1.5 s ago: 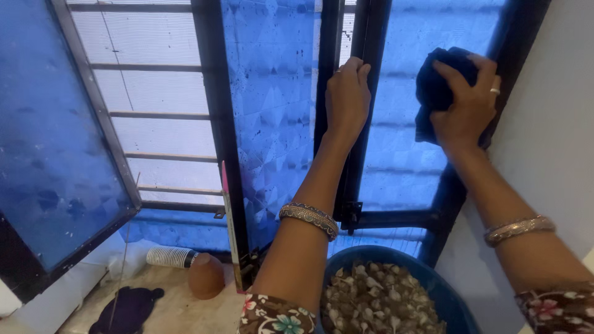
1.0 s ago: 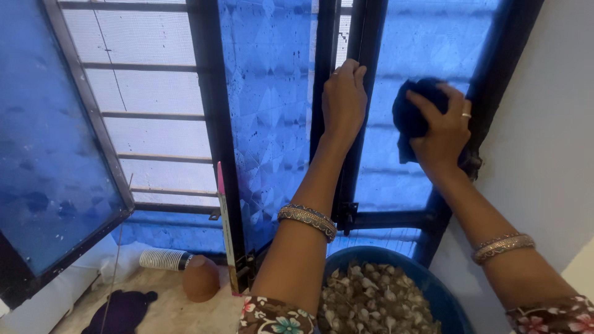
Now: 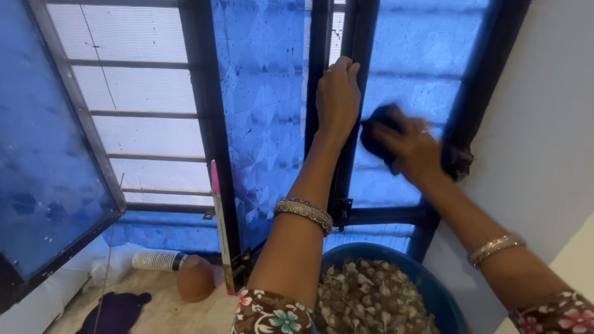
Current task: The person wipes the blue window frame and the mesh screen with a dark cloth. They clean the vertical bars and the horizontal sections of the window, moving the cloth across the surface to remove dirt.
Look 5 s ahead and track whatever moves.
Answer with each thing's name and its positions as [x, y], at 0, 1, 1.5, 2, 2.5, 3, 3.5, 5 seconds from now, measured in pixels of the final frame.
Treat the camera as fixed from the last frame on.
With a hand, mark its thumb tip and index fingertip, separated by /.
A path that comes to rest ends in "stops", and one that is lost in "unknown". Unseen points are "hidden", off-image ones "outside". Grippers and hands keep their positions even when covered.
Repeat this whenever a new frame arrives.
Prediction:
dark navy cloth: [382, 132] [408, 144] [406, 150] [409, 161] [400, 150] [378, 150] [377, 157] [391, 212]
blue glass window shutter with dark frame: [412, 95] [406, 93] [402, 94] [407, 107] [406, 107] [404, 107] [399, 107] [407, 116]
left hand: [355, 63]/[350, 68] [350, 94]/[343, 92] [347, 94]/[344, 98] [349, 141]/[345, 120] [348, 144]/[343, 122] [344, 145]/[340, 122] [340, 144]/[338, 120] [351, 142]/[346, 119]
right hand: [395, 162]/[373, 129] [418, 141]/[445, 121] [410, 150]/[435, 127] [400, 172]/[422, 146] [400, 158]/[406, 128] [386, 166]/[367, 149] [394, 182]/[368, 160] [411, 196]/[416, 200]

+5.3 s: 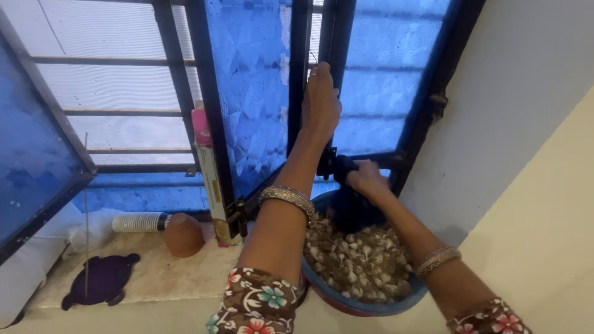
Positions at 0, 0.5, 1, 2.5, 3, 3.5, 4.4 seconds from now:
dark navy cloth: [351, 197] [341, 199] [345, 198] [395, 206] [404, 201] [385, 199] [341, 131]
left hand: [328, 91]/[328, 66] [335, 96]/[331, 73] [334, 93]/[330, 67] [335, 97]/[331, 75] [336, 96]/[333, 71] [333, 93]/[328, 72] [328, 61]/[329, 85]
right hand: [344, 176]/[349, 172] [348, 186]/[346, 163] [349, 187]/[341, 168] [388, 176]/[402, 162] [400, 181]/[406, 158] [383, 181]/[383, 156] [350, 144]/[327, 134]

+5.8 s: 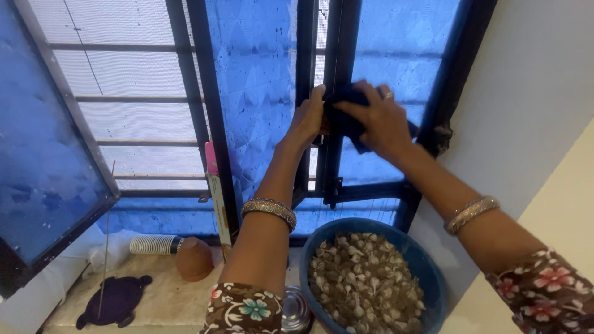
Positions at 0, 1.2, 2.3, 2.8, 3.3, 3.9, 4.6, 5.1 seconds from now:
dark navy cloth: [353, 113] [409, 174] outside [590, 236] outside outside outside outside
blue glass window shutter with dark frame: [392, 80] [417, 90] outside [557, 72] [556, 86] stops
left hand: [319, 84]/[333, 111] [382, 137]/[365, 145] [553, 170]/[567, 158] outside outside outside outside outside
right hand: [362, 135]/[341, 110] [422, 187]/[410, 140] outside [579, 259]/outside outside outside outside outside

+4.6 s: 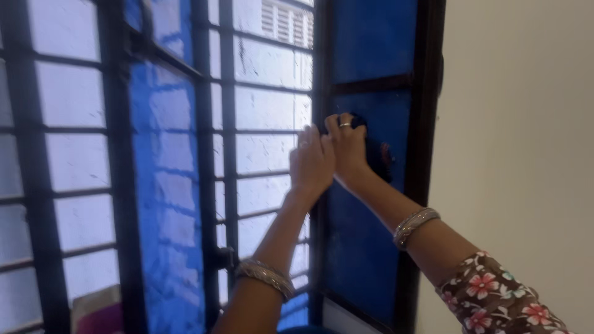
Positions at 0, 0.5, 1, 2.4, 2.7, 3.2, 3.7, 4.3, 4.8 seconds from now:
dark navy cloth: [368, 148] [369, 137] [375, 126] [387, 111] [391, 106] [368, 111] [348, 119] [350, 143] [349, 142]
left hand: [326, 137]/[312, 127] [320, 134]/[303, 122] [322, 138]/[306, 124] [331, 143]/[313, 126] [332, 141]/[314, 123] [303, 143]/[282, 125] [296, 148]/[274, 127] [284, 151]/[261, 134] [284, 149]/[261, 129]
right hand: [329, 149]/[335, 136] [333, 135]/[341, 121] [342, 120]/[344, 113] [379, 111]/[380, 90] [372, 99]/[379, 87] [361, 104]/[364, 90] [320, 117]/[317, 106] [315, 139]/[312, 127] [322, 137]/[316, 127]

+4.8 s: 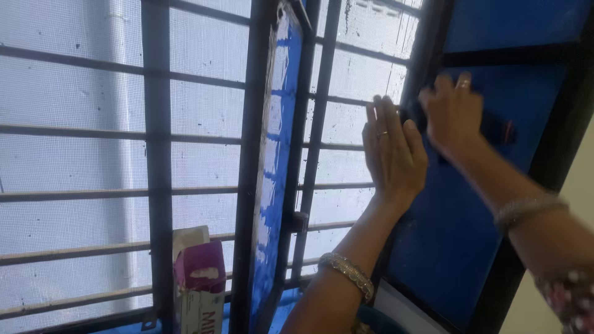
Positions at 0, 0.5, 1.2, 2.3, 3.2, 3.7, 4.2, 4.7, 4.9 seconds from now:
dark navy cloth: [469, 125] [494, 127] [492, 174] [504, 189] [483, 181] [474, 171] [473, 177] [473, 171] [465, 187]
left hand: [409, 123]/[383, 97] [442, 112]/[420, 92] [457, 108]/[435, 88] [456, 129]/[437, 108] [437, 128]/[418, 111] [435, 127]/[416, 109] [439, 128]/[418, 107] [438, 131]/[419, 108] [429, 132]/[409, 114]
right hand: [435, 115]/[430, 102] [439, 115]/[447, 99] [432, 153]/[439, 125] [475, 164]/[461, 152] [443, 162]/[441, 135] [428, 159]/[429, 135] [429, 165]/[427, 141] [425, 148]/[434, 137] [426, 165]/[426, 145]

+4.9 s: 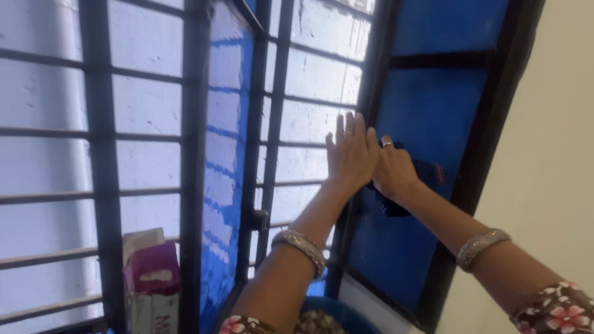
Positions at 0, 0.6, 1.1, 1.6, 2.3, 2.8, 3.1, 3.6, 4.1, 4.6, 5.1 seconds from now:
dark navy cloth: [408, 180] [400, 200] [397, 221] [386, 236] [389, 241] [393, 263] [391, 220] [452, 217] [409, 171] [393, 169] [391, 169]
left hand: [373, 130]/[356, 113] [373, 136]/[357, 117] [366, 145]/[353, 127] [365, 153]/[352, 135] [363, 167]/[349, 149] [361, 180]/[348, 162] [358, 171]/[353, 151] [417, 226]/[411, 222] [420, 204]/[395, 170] [405, 202]/[385, 162] [394, 190]/[381, 149]
right hand: [374, 160]/[373, 141] [365, 186]/[363, 166] [368, 209]/[359, 201] [357, 223]/[352, 212] [355, 232]/[350, 223] [363, 256]/[356, 249] [382, 199]/[379, 190] [454, 172]/[438, 170] [444, 184]/[431, 158] [422, 185]/[415, 154] [416, 178]/[404, 150]

